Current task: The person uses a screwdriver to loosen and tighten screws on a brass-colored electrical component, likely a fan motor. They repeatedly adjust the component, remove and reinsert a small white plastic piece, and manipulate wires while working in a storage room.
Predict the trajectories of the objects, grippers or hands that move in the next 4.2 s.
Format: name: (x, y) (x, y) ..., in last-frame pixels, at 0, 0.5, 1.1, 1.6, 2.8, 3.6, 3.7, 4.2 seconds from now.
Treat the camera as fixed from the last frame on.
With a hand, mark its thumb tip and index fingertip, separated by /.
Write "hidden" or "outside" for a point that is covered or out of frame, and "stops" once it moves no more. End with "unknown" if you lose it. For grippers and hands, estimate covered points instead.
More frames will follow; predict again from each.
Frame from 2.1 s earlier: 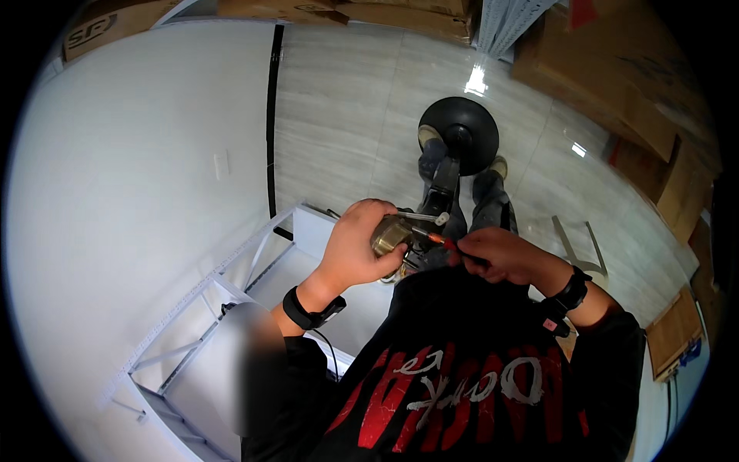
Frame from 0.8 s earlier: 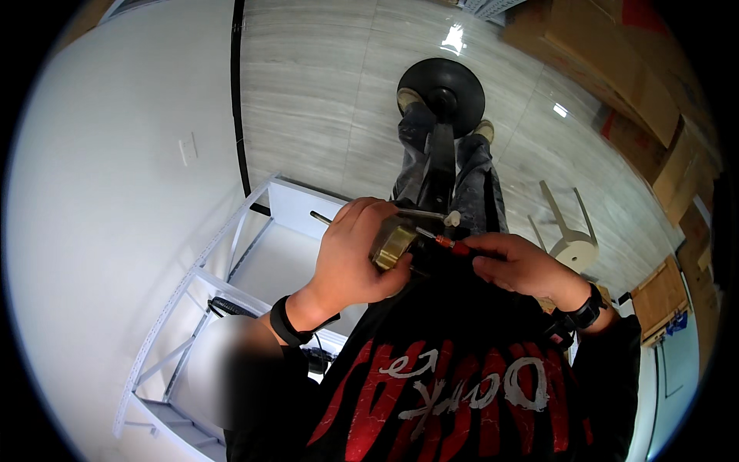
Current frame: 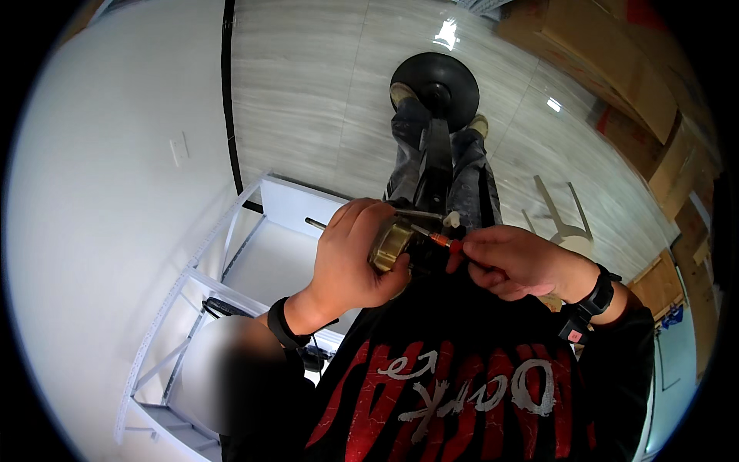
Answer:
right hand: (468, 246)/(455, 270) (458, 249)/(459, 271) (460, 253)/(470, 238) (479, 239)/(472, 221) (467, 258)/(454, 278) (455, 260)/(463, 252) (455, 264)/(463, 251) (472, 262)/(466, 240)

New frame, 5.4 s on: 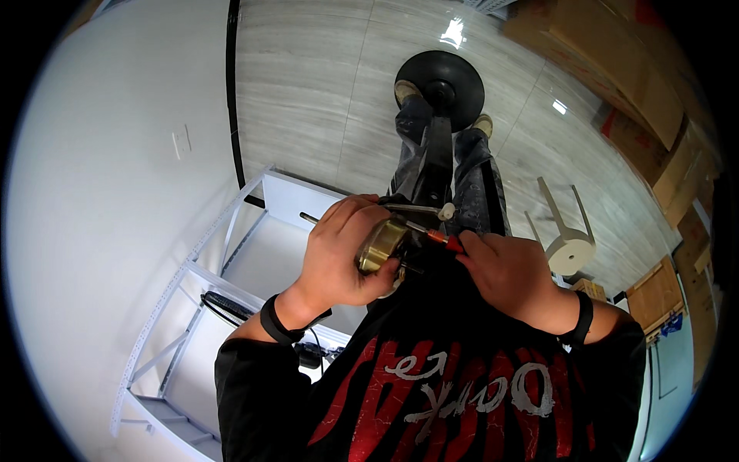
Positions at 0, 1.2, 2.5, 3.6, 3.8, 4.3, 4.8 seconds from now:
red and black screwdriver: (453, 244) (444, 233) (442, 239) (438, 229) (436, 228) (447, 223) (447, 237)
left hand: (388, 264)/(386, 214) (386, 246)/(385, 198) (389, 241)/(387, 203) (386, 241)/(382, 201) (384, 238)/(380, 193) (389, 239)/(384, 197) (388, 241)/(383, 201)
right hand: (462, 261)/(468, 243) (462, 255)/(448, 231) (454, 251)/(448, 248) (443, 242)/(453, 236) (449, 240)/(454, 235) (461, 227)/(450, 222) (459, 246)/(464, 238)

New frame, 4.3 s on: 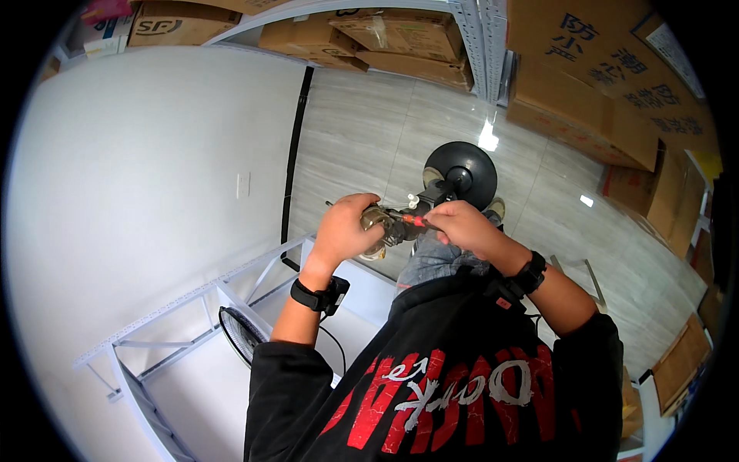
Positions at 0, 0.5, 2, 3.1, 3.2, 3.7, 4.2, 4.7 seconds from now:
red and black screwdriver: (418, 221) (414, 223) (422, 237) (419, 227) (421, 229) (417, 232) (414, 231) (422, 223)
right hand: (427, 221)/(423, 223) (424, 232)/(427, 225) (427, 244)/(426, 247) (432, 239)/(422, 223) (435, 237)/(425, 228) (423, 237)/(420, 238) (430, 247)/(423, 226) (440, 230)/(434, 216)

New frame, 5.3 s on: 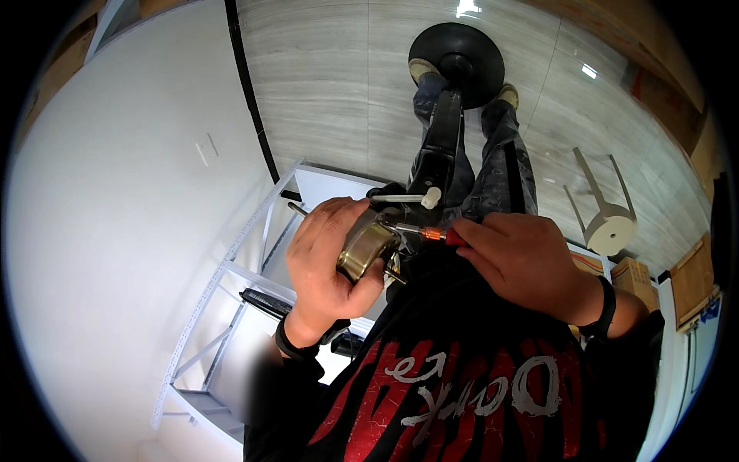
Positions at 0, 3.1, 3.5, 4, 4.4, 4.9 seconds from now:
red and black screwdriver: (453, 237) (463, 215) (562, 256) (480, 387) (424, 409) (390, 411)
right hand: (465, 254)/(466, 231) (474, 241)/(471, 227) (565, 280)/(565, 257) (488, 396)/(477, 380) (433, 415)/(424, 404) (396, 414)/(388, 406)

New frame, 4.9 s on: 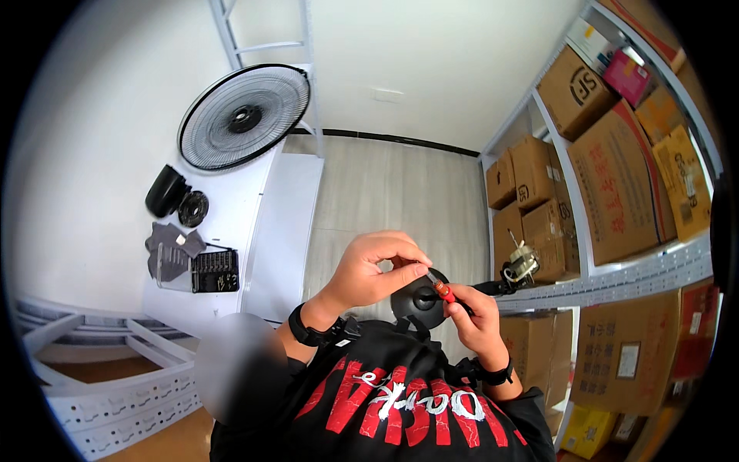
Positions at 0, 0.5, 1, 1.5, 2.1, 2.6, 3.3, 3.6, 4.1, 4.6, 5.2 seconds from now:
red and black screwdriver: (447, 295) (448, 281) (448, 291) (443, 296) (450, 302) (452, 306) (456, 308) (467, 310) (481, 294) (451, 290) (386, 282)
left hand: (422, 268)/(427, 263) (364, 222)/(372, 243) (404, 267)/(413, 260) (390, 257)/(397, 260) (404, 265)/(410, 265) (392, 235)/(402, 240) (373, 221)/(367, 203) (357, 219)/(355, 214) (321, 261)/(319, 263) (248, 310)/(243, 308) (227, 278)/(229, 272)
right hand: (447, 304)/(443, 290) (445, 296)/(447, 278) (439, 306)/(448, 282) (436, 311)/(445, 290) (447, 314)/(449, 298) (453, 319)/(450, 304) (458, 321)/(454, 307) (468, 319)/(463, 305) (484, 308)/(479, 298) (449, 304)/(453, 301) (386, 295)/(390, 290)

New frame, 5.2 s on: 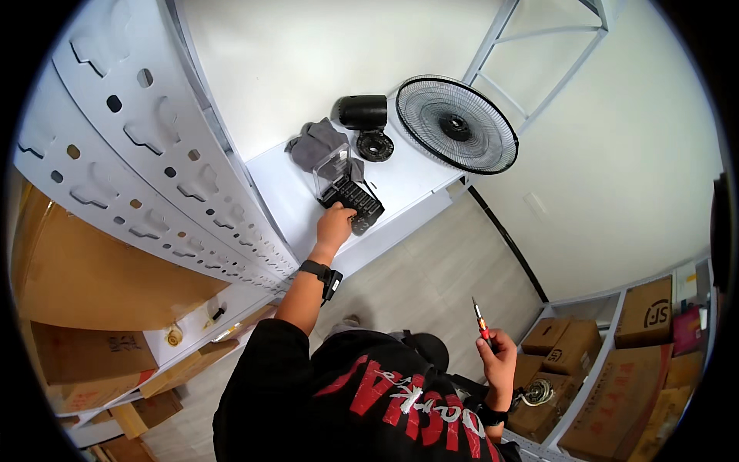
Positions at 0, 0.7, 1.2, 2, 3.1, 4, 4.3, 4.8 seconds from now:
red and black screwdriver: (485, 333) (487, 317) (501, 318) (475, 302) (507, 322) (510, 324) (506, 326) (489, 328)
small metal screw: hidden hidden hidden (454, 300) (489, 321) (490, 322) (487, 323) (475, 324)
left hand: (348, 217)/(354, 215) (345, 214)/(346, 216) (358, 202)/(359, 198) (458, 305)/(459, 296) (339, 215)/(343, 214) (343, 216)/(347, 215) (341, 216)/(345, 217) (342, 189)/(344, 187)
right hand: (477, 341)/(482, 339) (479, 324)/(484, 322) (480, 321)/(488, 325) (462, 307)/(465, 305) (492, 327)/(495, 324) (493, 330)/(497, 328) (490, 330)/(493, 329) (476, 335)/(482, 326)

